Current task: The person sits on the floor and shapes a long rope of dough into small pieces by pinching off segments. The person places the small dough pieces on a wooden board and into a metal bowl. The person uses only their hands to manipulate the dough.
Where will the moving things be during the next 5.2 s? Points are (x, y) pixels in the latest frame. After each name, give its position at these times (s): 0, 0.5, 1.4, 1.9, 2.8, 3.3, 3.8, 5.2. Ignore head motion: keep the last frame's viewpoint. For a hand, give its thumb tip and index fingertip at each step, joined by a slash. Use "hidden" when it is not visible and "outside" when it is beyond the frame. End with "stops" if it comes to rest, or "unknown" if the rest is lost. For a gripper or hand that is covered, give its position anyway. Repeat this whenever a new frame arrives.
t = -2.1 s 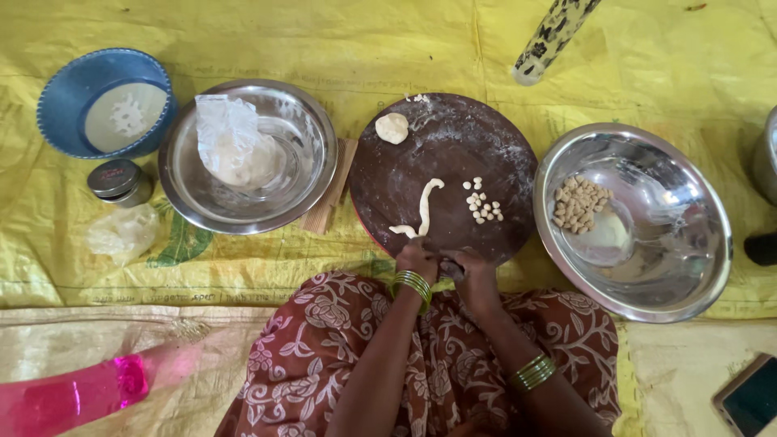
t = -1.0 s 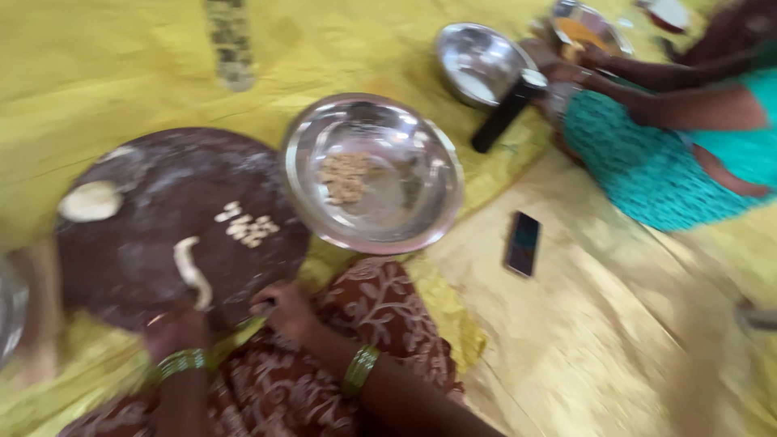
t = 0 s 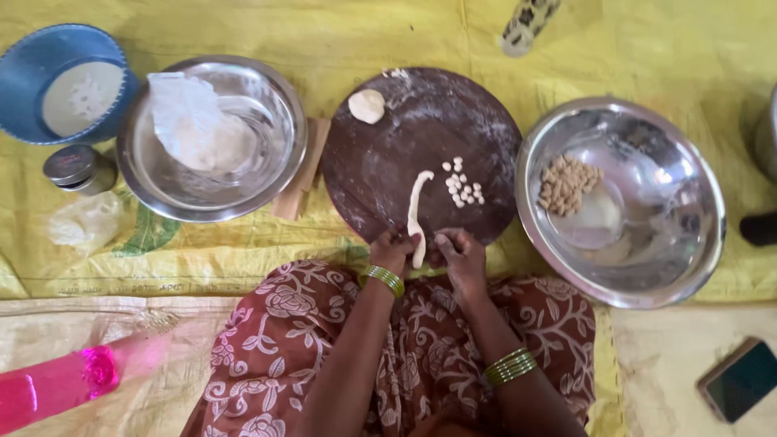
left hand: (418, 233)/(405, 225) (424, 252)/(409, 243) (433, 254)/(433, 255) (436, 254)/(427, 249) (414, 247)/(405, 251) (415, 252)/(387, 247) (430, 259)/(432, 251) (432, 262)/(437, 255)
right hand: (439, 236)/(437, 235) (436, 266)/(428, 271) (440, 264)/(432, 268) (439, 259)/(438, 265) (444, 261)/(444, 248) stops

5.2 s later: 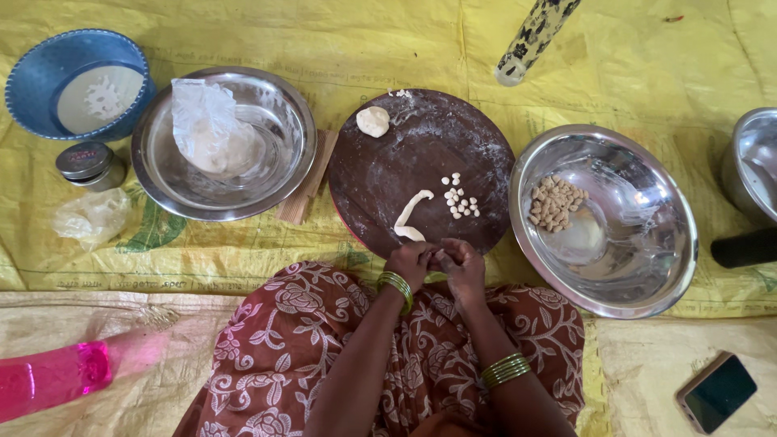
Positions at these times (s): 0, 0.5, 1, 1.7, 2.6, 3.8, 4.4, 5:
left hand: (430, 254)/(434, 246) (420, 253)/(422, 245) (421, 254)/(422, 247) (423, 256)/(423, 249) (415, 239)/(408, 218) (426, 249)/(426, 258) (424, 243)/(422, 255) (406, 234)/(411, 246)
right hand: (441, 253)/(441, 244) (447, 247)/(439, 247) (441, 251)/(440, 243) (465, 235)/(464, 233) (431, 248)/(433, 235) (429, 255)/(425, 262) (431, 254)/(426, 264) (435, 250)/(432, 238)

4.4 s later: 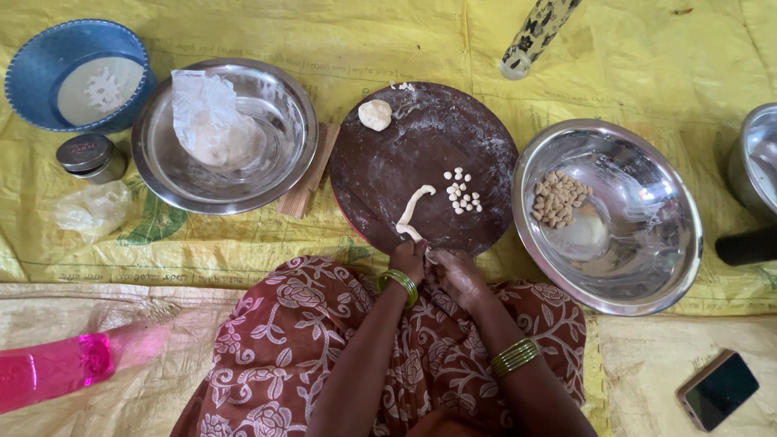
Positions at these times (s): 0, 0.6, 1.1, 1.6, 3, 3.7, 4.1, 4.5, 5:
small dough piece: hidden (434, 246) (436, 248) (442, 245) (454, 241) (449, 242) (447, 245) (457, 243) (474, 209)
left hand: (423, 240)/(422, 252) (406, 231)/(410, 243) (407, 231)/(413, 242) (407, 233)/(413, 243) (409, 233)/(416, 242) (408, 233)/(416, 243) (408, 233)/(415, 243) (407, 235)/(413, 244) (410, 240)/(415, 248)
right hand: (431, 251)/(426, 262) (435, 248)/(432, 235) (434, 246)/(431, 244) (445, 240)/(439, 238) (456, 237)/(448, 238) (453, 241)/(452, 235) (452, 242)/(449, 238) (461, 233)/(455, 243) (471, 215)/(468, 209)

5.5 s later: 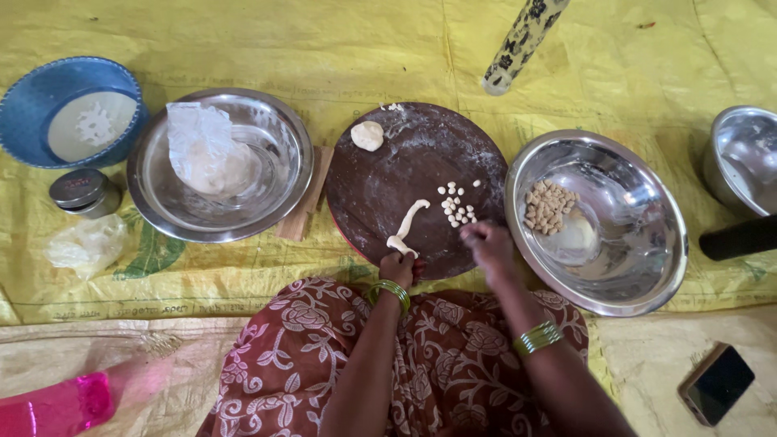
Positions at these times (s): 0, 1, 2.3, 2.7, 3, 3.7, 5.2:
right hand: (463, 235)/(464, 234) (437, 274)/(433, 257) (439, 258)/(433, 263) (436, 260)/(435, 253) (439, 258)/(434, 251) (437, 257)/(431, 251) (442, 259)/(440, 253)

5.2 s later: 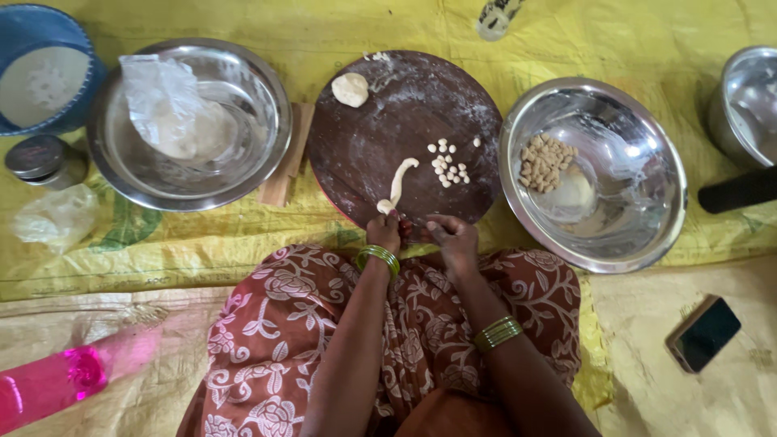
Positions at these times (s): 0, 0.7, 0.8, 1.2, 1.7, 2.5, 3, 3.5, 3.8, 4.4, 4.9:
left hand: (394, 210)/(402, 219) (401, 215)/(408, 225) (401, 214)/(406, 220) (407, 221)/(409, 230) (409, 219)/(411, 223) (410, 219)/(412, 225) (410, 219)/(412, 227) (392, 207)/(398, 214) stops
right hand: (430, 224)/(429, 218) (467, 156)/(465, 147) (449, 188)/(447, 187) (407, 235)/(411, 219) (411, 220)/(408, 225) (418, 217)/(411, 227) (411, 221)/(413, 232) (417, 222)/(412, 226) (421, 221)/(419, 215) (429, 215)/(423, 216) (427, 219)/(427, 214)

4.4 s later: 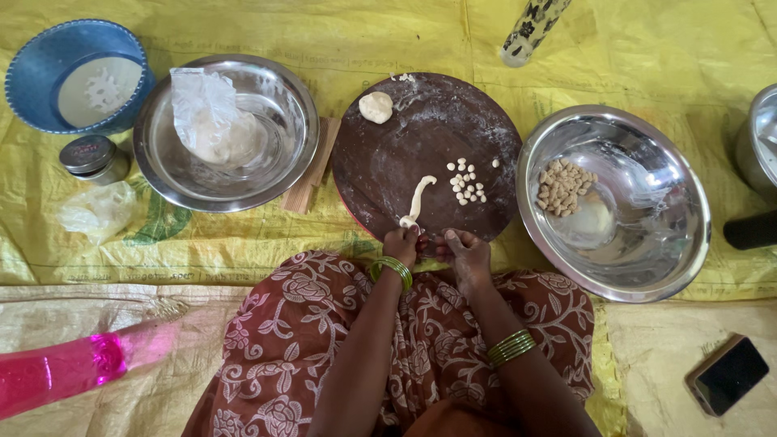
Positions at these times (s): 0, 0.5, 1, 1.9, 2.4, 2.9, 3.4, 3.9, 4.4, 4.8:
left hand: (415, 226)/(422, 233) (416, 224)/(423, 231) (430, 229)/(429, 233) (418, 222)/(415, 232) (418, 222)/(419, 235) (413, 221)/(415, 230) (416, 225)/(421, 234) (419, 233)/(423, 244) (425, 231)/(427, 235) (428, 238)/(434, 242)
right hand: (448, 233)/(443, 234) (447, 237)/(447, 232) (432, 241)/(437, 230) (437, 242)/(432, 238) (434, 240)/(436, 235) (439, 254)/(439, 248) (482, 180)/(480, 174) (495, 165)/(490, 162) (455, 215)/(449, 210) (437, 243)/(438, 229)

